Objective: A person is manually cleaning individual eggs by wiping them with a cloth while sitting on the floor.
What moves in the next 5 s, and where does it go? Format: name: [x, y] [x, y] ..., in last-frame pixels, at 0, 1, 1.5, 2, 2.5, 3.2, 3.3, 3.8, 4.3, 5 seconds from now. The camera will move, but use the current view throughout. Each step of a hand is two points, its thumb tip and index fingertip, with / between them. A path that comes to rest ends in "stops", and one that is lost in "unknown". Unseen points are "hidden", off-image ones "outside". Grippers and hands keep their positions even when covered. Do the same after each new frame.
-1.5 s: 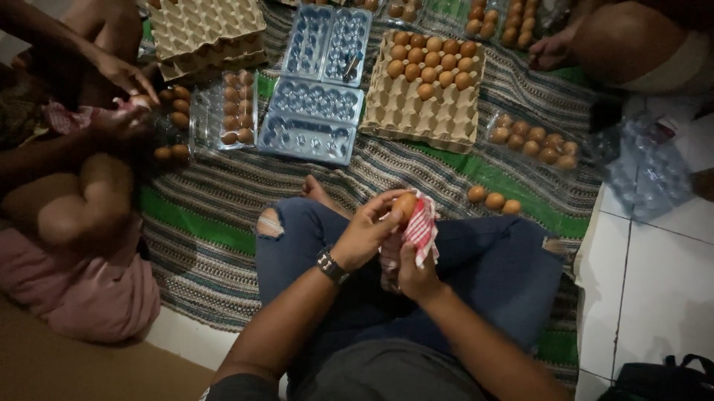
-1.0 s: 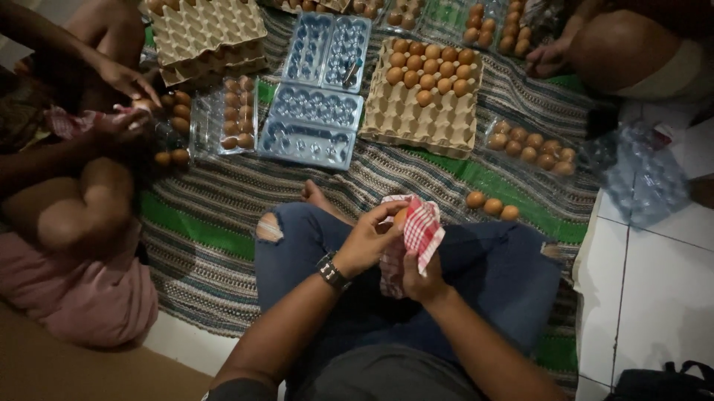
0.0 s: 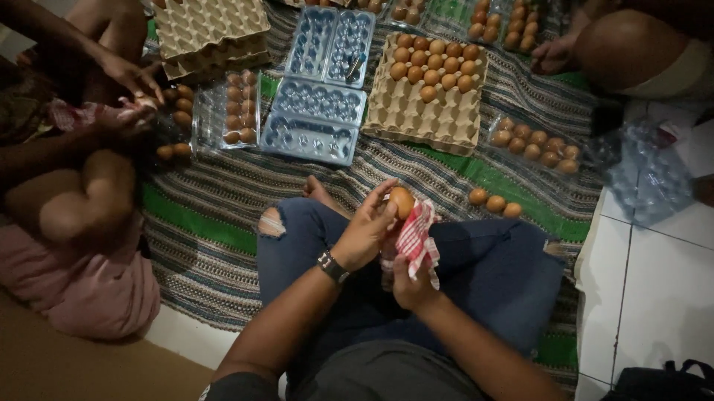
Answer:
brown egg: [400, 203] [406, 208] [408, 208] [407, 209] [405, 209] [409, 210] [410, 209] [410, 215] [404, 218] [410, 217]
left hand: [392, 205]/[397, 181] [397, 207]/[406, 197] [403, 211]/[407, 201] [406, 217]/[409, 199] [404, 217]/[409, 198] [404, 215]/[412, 199] [404, 214]/[413, 199] [409, 226]/[416, 202] stops
right hand: [398, 256]/[392, 226] [403, 249]/[397, 222] [406, 243]/[396, 220] [409, 245]/[398, 219] [405, 247]/[395, 219] [409, 244]/[403, 215] [411, 241]/[397, 217] [414, 245]/[406, 217] [414, 242]/[410, 214] [417, 241]/[402, 217]

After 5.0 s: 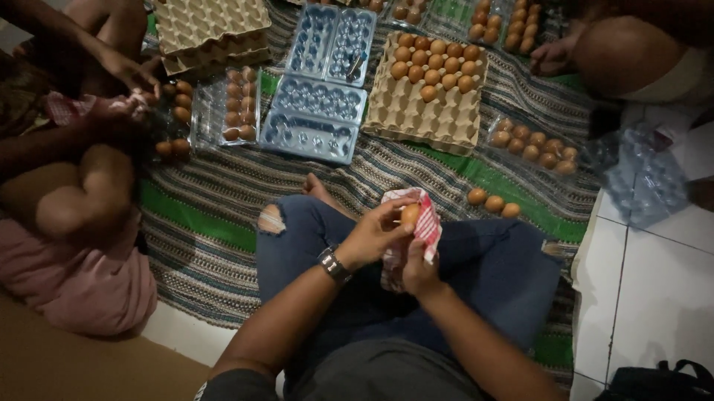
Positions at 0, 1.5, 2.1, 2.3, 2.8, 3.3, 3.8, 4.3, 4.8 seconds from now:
red and white checkered cloth: [424, 228] [415, 238] [422, 233] [415, 237] [417, 234] [422, 231] [413, 237] [412, 240] [419, 236]
left hand: [411, 227]/[415, 200] [397, 208]/[398, 197] [411, 217]/[417, 210] [402, 210]/[407, 198] [405, 213]/[410, 199] [410, 222]/[416, 207] [405, 214]/[409, 201] [401, 209]/[402, 197] [408, 219]/[413, 202]
right hand: [417, 239]/[402, 215] [411, 249]/[392, 232] [414, 245]/[398, 219] [396, 257]/[392, 230] [407, 243]/[392, 228] [410, 242]/[395, 224] [397, 253]/[392, 226] [393, 255]/[390, 233] [406, 243]/[389, 228]

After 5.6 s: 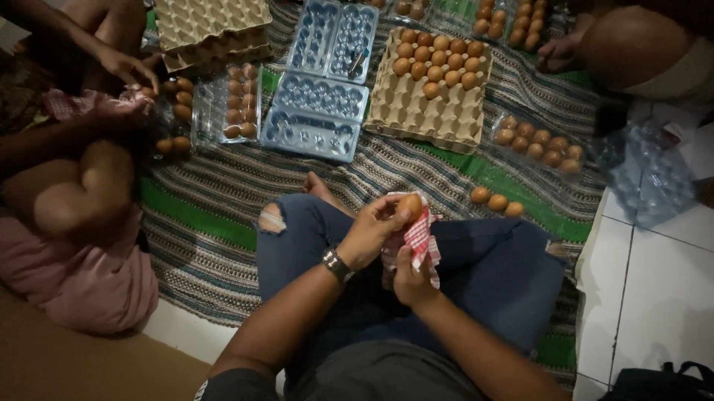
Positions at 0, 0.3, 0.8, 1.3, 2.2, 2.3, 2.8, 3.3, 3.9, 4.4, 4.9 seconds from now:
right hand: [404, 248]/[396, 225] [391, 259]/[388, 237] [409, 243]/[400, 217] [397, 252]/[397, 223] [400, 251]/[399, 224] [409, 248]/[405, 220] [393, 254]/[388, 229] [411, 243]/[400, 218] [415, 239]/[403, 215] [405, 247]/[403, 223] [397, 256]/[396, 226]

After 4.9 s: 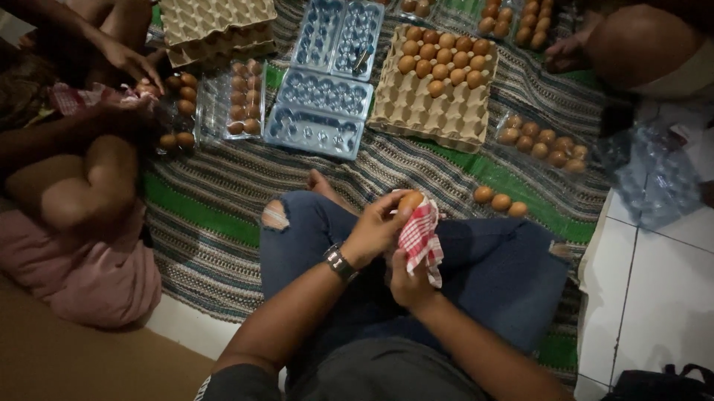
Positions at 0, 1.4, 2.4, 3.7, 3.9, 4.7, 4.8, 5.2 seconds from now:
red and white checkered cloth: [418, 236] [427, 227] [435, 229] [422, 233] [432, 228] [421, 232] [418, 237] [431, 226]
right hand: [400, 254]/[399, 224] [416, 241]/[408, 217] [438, 226]/[427, 206] [409, 242]/[406, 220] [425, 230]/[416, 205] [401, 242]/[396, 223] [398, 250]/[395, 226] [421, 232]/[408, 206]

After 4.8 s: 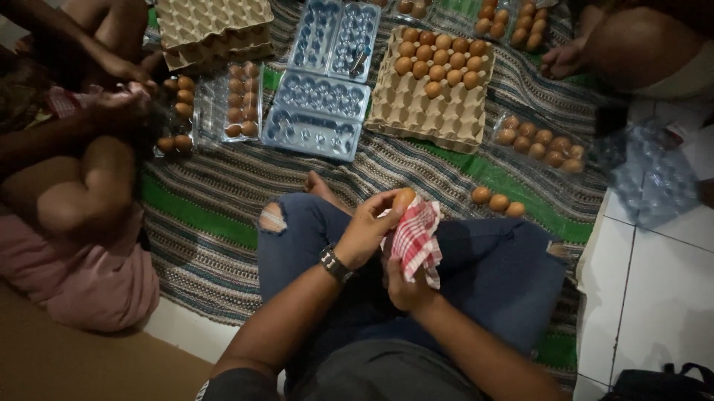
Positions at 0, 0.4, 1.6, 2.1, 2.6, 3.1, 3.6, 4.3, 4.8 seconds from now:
brown egg: [404, 199] [412, 209] [415, 219] [411, 215] [405, 201] [407, 205] stops
red and white checkered cloth: [415, 237] [428, 227] [431, 227] [427, 228] [418, 233] [420, 233] [427, 226] [423, 234] [427, 232]
left hand: [402, 208]/[406, 192] [409, 216]/[416, 200] [415, 230]/[420, 207] [411, 223]/[418, 202] [404, 213]/[409, 193] [406, 213]/[411, 196] [412, 219]/[417, 197] [407, 215]/[410, 194] [410, 216]/[411, 187]
right hand: [395, 251]/[392, 227] [418, 233]/[405, 207] [430, 230]/[415, 205] [417, 238]/[410, 212] [403, 246]/[394, 226] [412, 238]/[401, 216] [421, 233]/[413, 208] [419, 240]/[401, 220] [426, 239]/[408, 218]

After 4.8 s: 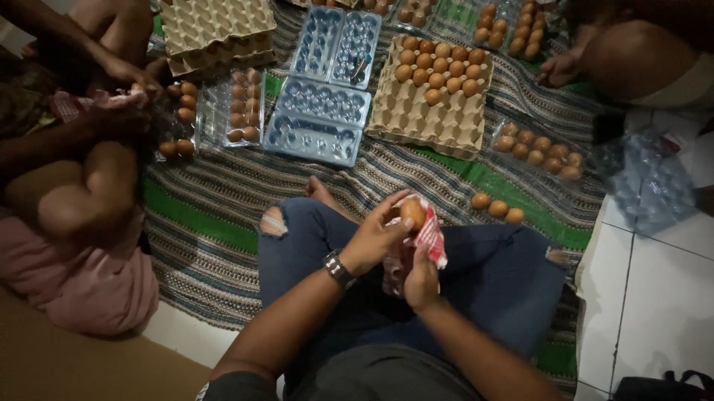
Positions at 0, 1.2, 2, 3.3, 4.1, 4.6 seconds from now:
left hand: [410, 221]/[412, 192] [414, 223]/[413, 206] [415, 229]/[413, 211] [416, 231]/[421, 207] [407, 218]/[408, 201] [407, 219]/[405, 211]
right hand: [426, 244]/[408, 223] [418, 252]/[397, 234] [415, 252]/[406, 223] [428, 240]/[411, 215] [411, 251]/[407, 224] [421, 248]/[395, 231]

